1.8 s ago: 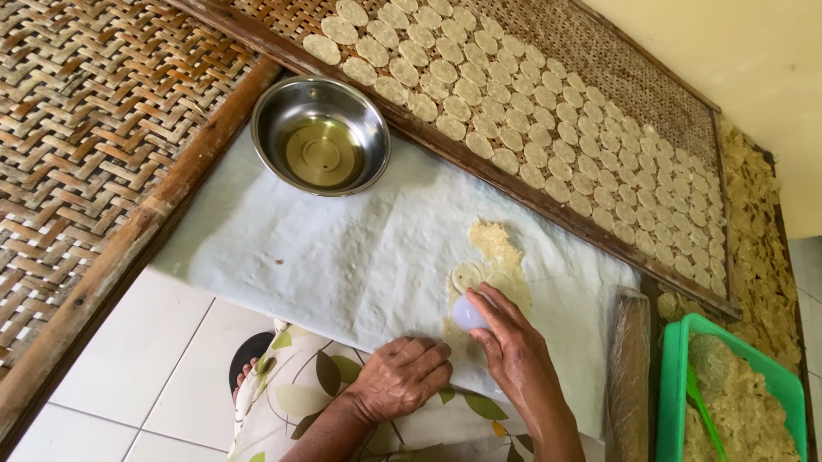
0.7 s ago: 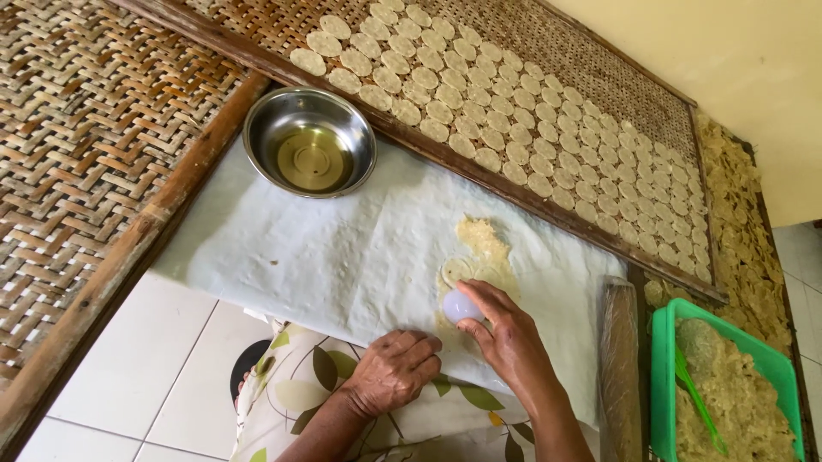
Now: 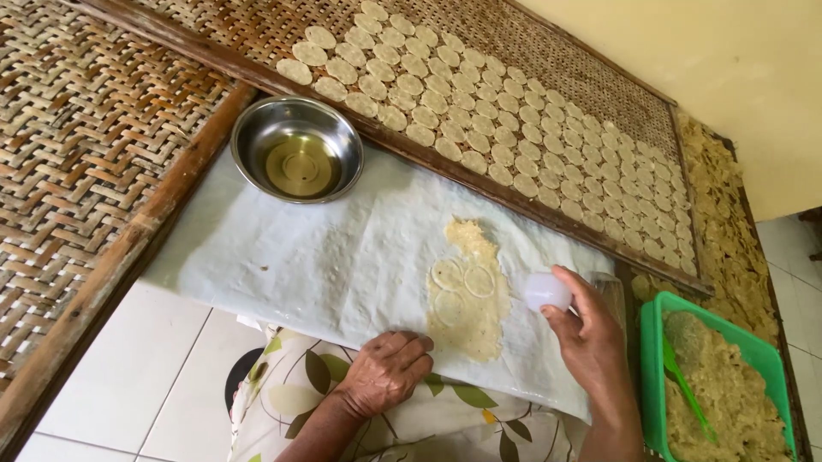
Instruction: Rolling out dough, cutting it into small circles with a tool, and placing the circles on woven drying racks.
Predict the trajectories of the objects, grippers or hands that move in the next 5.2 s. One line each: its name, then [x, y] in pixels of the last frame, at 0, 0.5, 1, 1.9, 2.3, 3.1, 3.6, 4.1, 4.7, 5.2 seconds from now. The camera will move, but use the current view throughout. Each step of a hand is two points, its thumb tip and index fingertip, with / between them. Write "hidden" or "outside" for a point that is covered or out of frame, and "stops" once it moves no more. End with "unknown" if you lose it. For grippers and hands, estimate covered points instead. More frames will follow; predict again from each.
small lavender plastic round cutter: [545, 291] [489, 313] [484, 309] [482, 311] [496, 309] [477, 336] [467, 335] [467, 336] [469, 335] [534, 318]
right hand: [545, 310]/[557, 270] [489, 331]/[488, 291] [485, 324]/[482, 288] [484, 326]/[480, 288] [501, 325]/[502, 288] [481, 354]/[480, 314] [470, 352]/[467, 311] [468, 349]/[468, 311] [467, 353]/[469, 313] [530, 335]/[540, 298]

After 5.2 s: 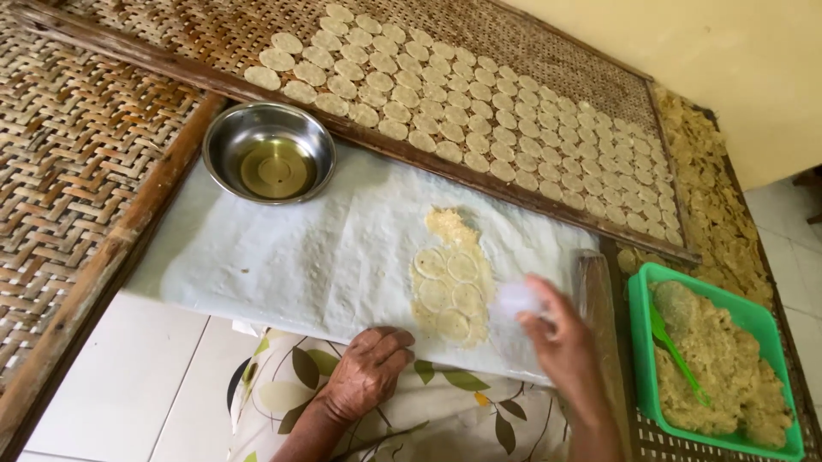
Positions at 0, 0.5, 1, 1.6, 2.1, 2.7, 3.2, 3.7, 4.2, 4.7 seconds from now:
small lavender plastic round cutter: [516, 302] [552, 308] [539, 309] [524, 310] stops
left hand: [397, 362]/[410, 355] [389, 358]/[404, 354] [342, 303]/[357, 298] [341, 303]/[354, 298] [342, 306]/[353, 300] [344, 308]/[355, 303] [345, 314]/[357, 305] stops
right hand: [514, 318]/[521, 282] [553, 325]/[556, 285] [483, 287]/[483, 281] [471, 278]/[431, 254] [470, 243]/[462, 237] [481, 241]/[465, 228] [494, 235]/[479, 189] [495, 234]/[479, 186] [500, 234]/[486, 190] [502, 235]/[493, 204]

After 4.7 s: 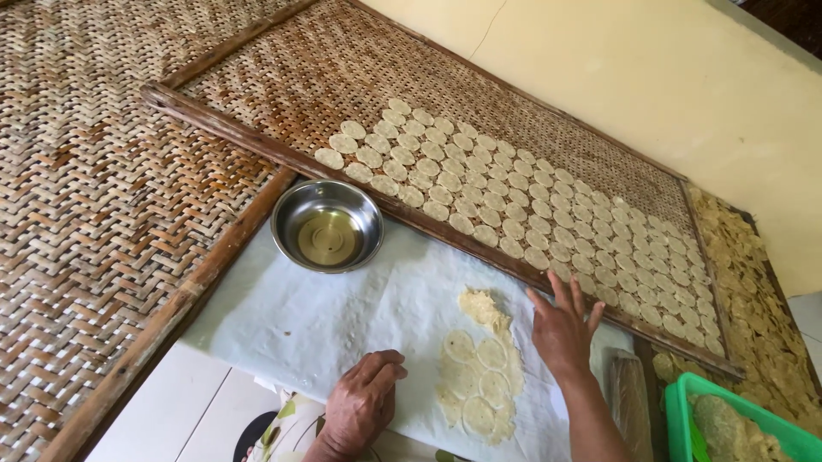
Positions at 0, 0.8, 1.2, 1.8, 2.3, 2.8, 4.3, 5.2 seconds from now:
left hand: [388, 382]/[399, 375] [388, 379]/[399, 373] [389, 382]/[400, 375] [392, 382]/[401, 377] [403, 396]/[413, 388] [402, 400]/[410, 390] [447, 334]/[448, 296] [464, 389]/[458, 337]
right hand: [541, 315]/[533, 283] [551, 303]/[545, 302] [563, 306]/[548, 280] [556, 299]/[555, 293] [403, 279]/[378, 230] [397, 266]/[372, 226] [577, 423]/[562, 385] [577, 418]/[565, 388]

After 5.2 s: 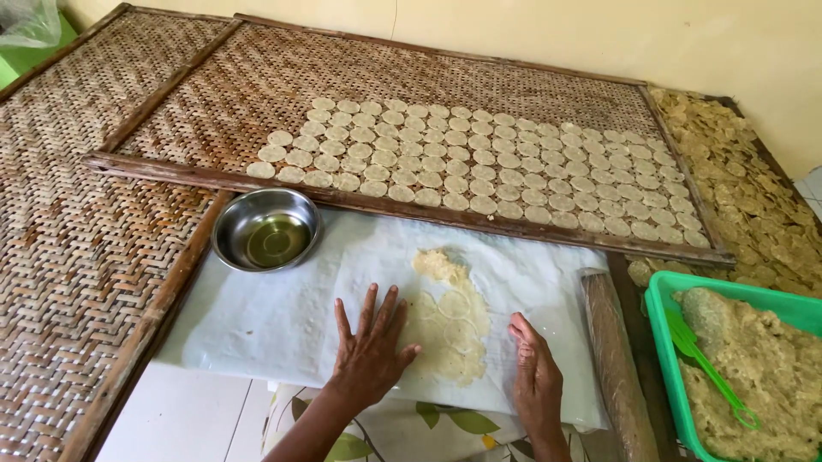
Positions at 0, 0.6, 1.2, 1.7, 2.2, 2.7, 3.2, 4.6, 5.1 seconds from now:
pale yellow dough trimmings: [465, 366] [465, 366] [465, 366] [447, 347] [499, 353] [460, 353] [498, 363] [492, 347] [483, 339]
left hand: [417, 347]/[402, 302] [393, 365]/[399, 342] [409, 386]/[414, 365] [416, 377]/[423, 362] [434, 352]/[441, 320] [432, 359]/[457, 348] [371, 321]/[382, 306] [345, 316]/[354, 302] [346, 318]/[353, 304]
right hand: [526, 343]/[518, 319] [525, 342]/[518, 315] [520, 341]/[517, 315] [429, 386]/[424, 359] [508, 354]/[509, 343] [458, 366]/[469, 335] [513, 359]/[507, 343] [510, 347]/[512, 336] [485, 349]/[488, 334]

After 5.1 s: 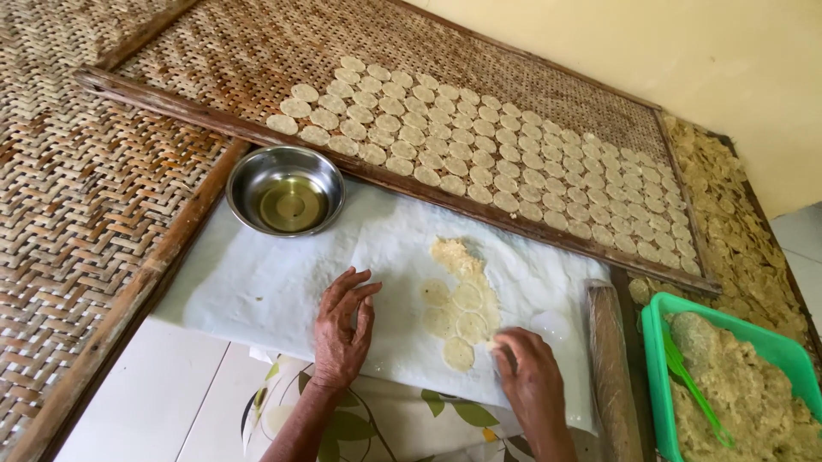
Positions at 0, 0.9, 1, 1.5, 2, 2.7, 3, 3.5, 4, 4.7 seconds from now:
pale yellow dough trimmings: [493, 343] [488, 300] [490, 299] [485, 293] stops
right hand: [494, 353]/[499, 338] [505, 299]/[502, 287] [505, 303]/[506, 291] [485, 329]/[450, 309] [479, 326]/[453, 314] [479, 326]/[451, 311] [481, 326]/[460, 315] [478, 321]/[458, 297] [478, 331]/[453, 314] [467, 312]/[464, 304]

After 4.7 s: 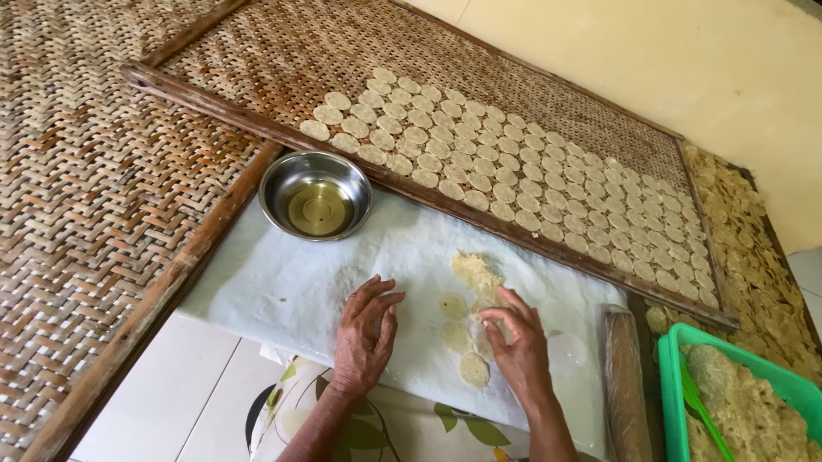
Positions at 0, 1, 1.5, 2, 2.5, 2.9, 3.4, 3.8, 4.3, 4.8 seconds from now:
pale yellow dough trimmings: [507, 309] [507, 309] [519, 307] [506, 287] [472, 274] [486, 284] stops
left hand: [390, 310]/[400, 296] [391, 310]/[401, 296] [390, 310]/[400, 296] [389, 312]/[399, 296] [391, 311]/[401, 296] [391, 311]/[401, 296] [397, 315]/[399, 308] [406, 314]/[393, 324] [398, 311]/[395, 311] [401, 312]/[396, 313]
right hand: [485, 326]/[483, 317] [510, 350]/[511, 339] [544, 302]/[541, 292] [516, 294]/[513, 282] [473, 270]/[474, 265] [509, 267]/[494, 256] [501, 363]/[504, 357] [487, 362]/[474, 350] [480, 370]/[463, 361] [475, 375]/[476, 368]

